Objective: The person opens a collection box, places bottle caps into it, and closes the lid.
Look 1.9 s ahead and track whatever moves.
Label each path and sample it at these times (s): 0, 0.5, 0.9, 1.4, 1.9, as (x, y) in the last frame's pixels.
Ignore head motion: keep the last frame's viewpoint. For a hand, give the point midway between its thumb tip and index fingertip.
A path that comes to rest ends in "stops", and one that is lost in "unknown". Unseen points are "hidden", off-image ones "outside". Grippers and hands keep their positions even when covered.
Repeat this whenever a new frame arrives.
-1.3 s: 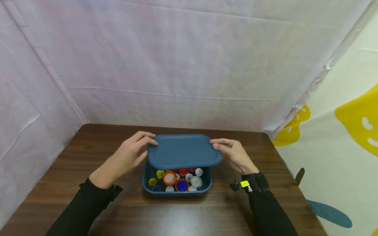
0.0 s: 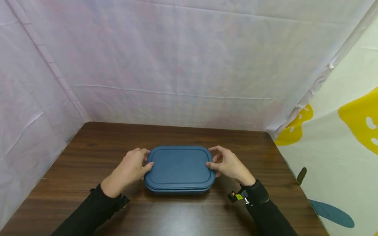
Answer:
left hand: (151, 158) (151, 161) (151, 161) (171, 158) (178, 163)
right hand: (205, 158) (205, 161) (204, 160) (194, 157) (188, 160)

